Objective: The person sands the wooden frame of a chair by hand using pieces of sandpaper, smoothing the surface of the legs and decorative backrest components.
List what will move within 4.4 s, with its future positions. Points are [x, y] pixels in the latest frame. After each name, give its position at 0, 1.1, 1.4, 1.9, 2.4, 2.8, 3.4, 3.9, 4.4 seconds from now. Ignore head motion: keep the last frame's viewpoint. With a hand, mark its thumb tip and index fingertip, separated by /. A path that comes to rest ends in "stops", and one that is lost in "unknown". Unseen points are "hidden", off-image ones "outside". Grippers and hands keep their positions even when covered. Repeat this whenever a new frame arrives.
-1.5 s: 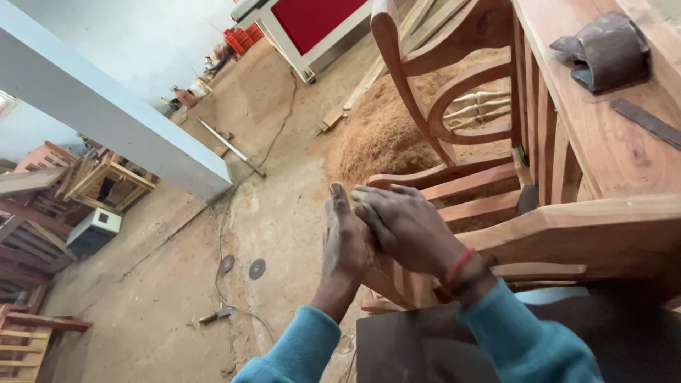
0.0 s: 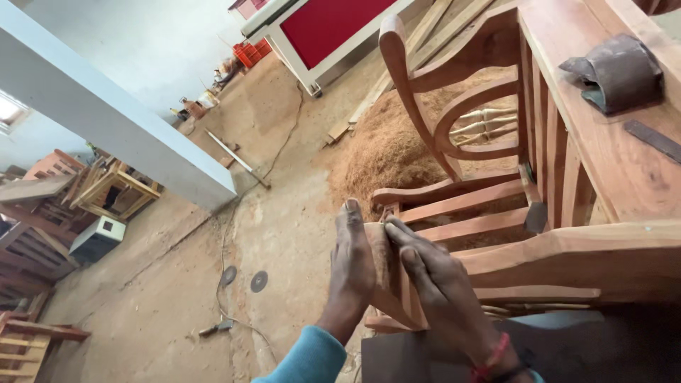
small folded sandpaper piece: [389, 227] [381, 226] [390, 229] [387, 227] [387, 217] [397, 225] [392, 225] [404, 237] [404, 234]
left hand: [350, 206]/[349, 200] [349, 203]/[348, 199] [355, 212]/[339, 211] [360, 217]/[346, 205] [366, 214]/[347, 204] [369, 214]/[345, 204] [371, 219]/[347, 210] [372, 214]/[341, 207] [373, 215]/[341, 205]
right hand: [403, 235]/[388, 211] [388, 239]/[374, 215] [405, 233]/[391, 215] [396, 244]/[382, 219] [406, 232]/[389, 213] [414, 230]/[395, 210] [410, 226]/[388, 212] [420, 235]/[396, 222] [418, 242]/[397, 225]

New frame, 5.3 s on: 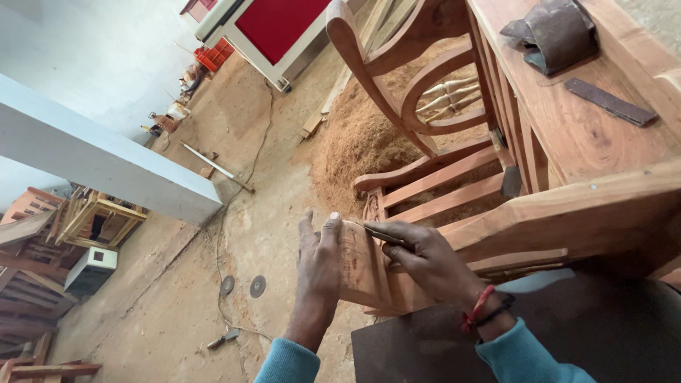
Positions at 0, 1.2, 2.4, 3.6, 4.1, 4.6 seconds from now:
small folded sandpaper piece: [383, 235] [367, 231] [353, 221] [335, 214] [347, 229] [359, 258]
left hand: [330, 215]/[310, 212] [333, 213]/[310, 208] [317, 208]/[325, 202] [309, 212]/[329, 209] [309, 213]/[308, 201] [298, 204]/[306, 197]
right hand: [384, 246]/[367, 223] [378, 251]/[358, 214] [369, 241]/[346, 206] [354, 239]/[336, 212] [364, 254]/[344, 215] [373, 293]/[346, 236]

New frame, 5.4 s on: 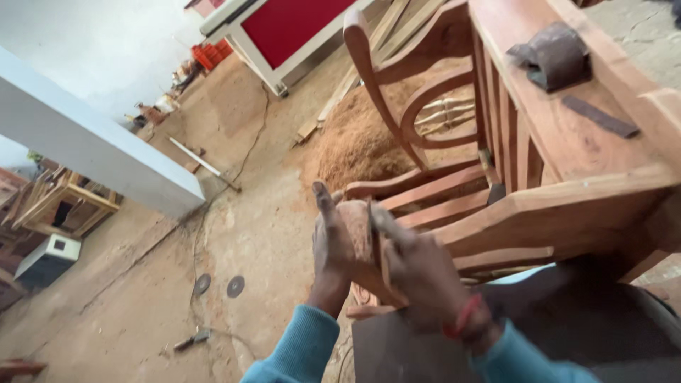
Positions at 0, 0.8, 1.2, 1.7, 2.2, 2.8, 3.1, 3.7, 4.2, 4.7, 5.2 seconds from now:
small folded sandpaper piece: [372, 216] [362, 232] [347, 205] [349, 232] [343, 222] [331, 205] [335, 218] [343, 227] [340, 224] [353, 214] [349, 240]
left hand: [316, 192]/[341, 201] [308, 197]/[360, 198] [298, 197]/[353, 198] [294, 210]/[318, 187] [289, 206]/[341, 196] [294, 202]/[349, 200] [348, 229]/[324, 192] [354, 262]/[334, 219] [329, 278]/[341, 227] [338, 260]/[349, 216] [346, 286]/[345, 239]
right hand: [387, 253]/[376, 214] [379, 255]/[359, 210] [373, 236]/[351, 203] [381, 244]/[337, 215] [377, 256]/[348, 219] [352, 209]/[338, 198] [362, 205]/[355, 211] [449, 189]/[450, 179] [449, 187]/[450, 178] [452, 207]/[451, 200] [465, 202]/[478, 203]

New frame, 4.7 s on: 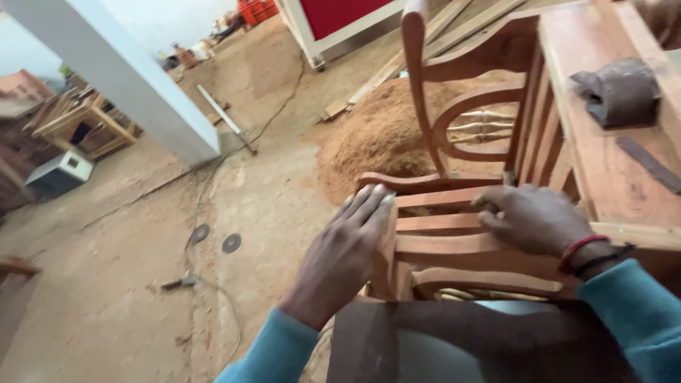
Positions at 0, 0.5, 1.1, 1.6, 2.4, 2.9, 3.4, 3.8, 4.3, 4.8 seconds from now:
small folded sandpaper piece: [386, 197] [378, 222] [364, 199] [359, 191] [361, 212] [365, 185] [369, 215] [364, 223] [379, 194] [379, 216]
left hand: [359, 240]/[381, 197] [363, 267]/[374, 220] [335, 254]/[361, 199] [351, 235]/[363, 195] [334, 263]/[361, 213] [352, 218]/[362, 186] [334, 267]/[372, 218] [336, 257]/[372, 225] [366, 224]/[386, 193] [354, 258]/[383, 221]
right hand: [481, 216]/[480, 210] [497, 215]/[508, 220] [498, 223]/[509, 228] [493, 233]/[513, 242] [498, 227]/[528, 235] [489, 234]/[520, 244] [498, 226]/[522, 232] [493, 229]/[522, 235] [492, 234]/[515, 244] [502, 226]/[526, 236]

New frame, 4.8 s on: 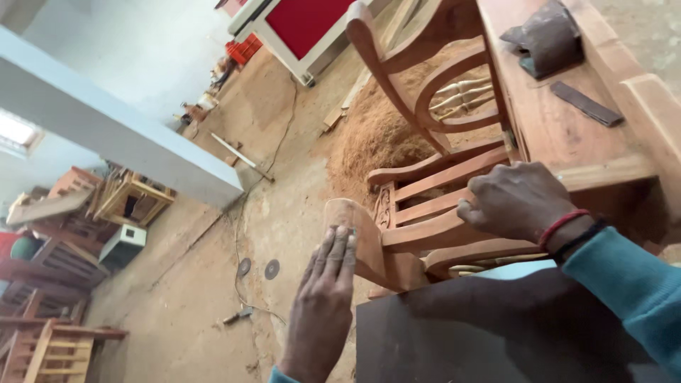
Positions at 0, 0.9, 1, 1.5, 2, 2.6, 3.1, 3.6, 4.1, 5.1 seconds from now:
small folded sandpaper piece: [344, 231] [337, 210] hidden hidden hidden hidden hidden [339, 208] [333, 208] [339, 205]
left hand: [333, 275]/[348, 234] [326, 250]/[337, 214] [324, 280]/[342, 235] [340, 256]/[349, 220] [336, 242]/[348, 205] [323, 258]/[333, 221] [326, 274]/[337, 229] [332, 253]/[339, 211] [330, 248]/[336, 207] [333, 244]/[341, 204]
right hand: [466, 203]/[494, 204] [459, 213]/[486, 214] [463, 206]/[490, 206] [461, 208]/[488, 208] [466, 206]/[488, 206] [463, 206]/[489, 211] [472, 197]/[495, 200] [452, 293]/[451, 281] [490, 297]/[478, 278] [439, 224]/[478, 220]

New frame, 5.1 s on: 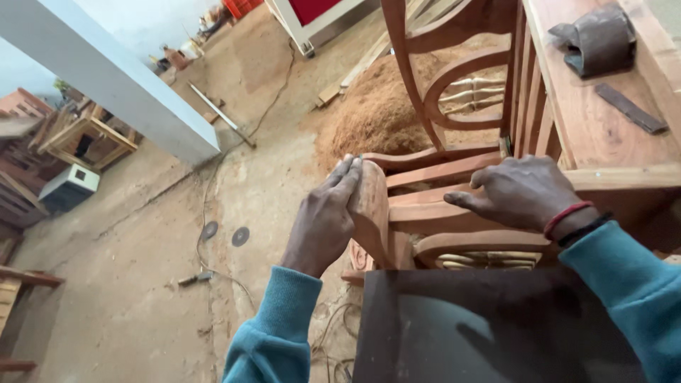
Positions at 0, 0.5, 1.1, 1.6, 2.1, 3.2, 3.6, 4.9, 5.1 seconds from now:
small folded sandpaper piece: [353, 162] [348, 187] [343, 161] [342, 193] [342, 166] [345, 161] [346, 169] hidden hidden
left hand: [339, 201]/[355, 161] [319, 245]/[348, 186] [332, 203]/[348, 158] [327, 247]/[345, 194] [329, 207]/[345, 168] [332, 208]/[347, 165] [346, 215]/[348, 170] [361, 197]/[363, 161] [349, 204]/[356, 165]
right hand: [451, 201]/[488, 205] [452, 195]/[494, 197] [449, 200]/[488, 199] [446, 193]/[489, 196] [449, 202]/[489, 204] [447, 198]/[491, 199] [447, 201]/[487, 199] [454, 186]/[483, 185] [454, 190]/[483, 189]

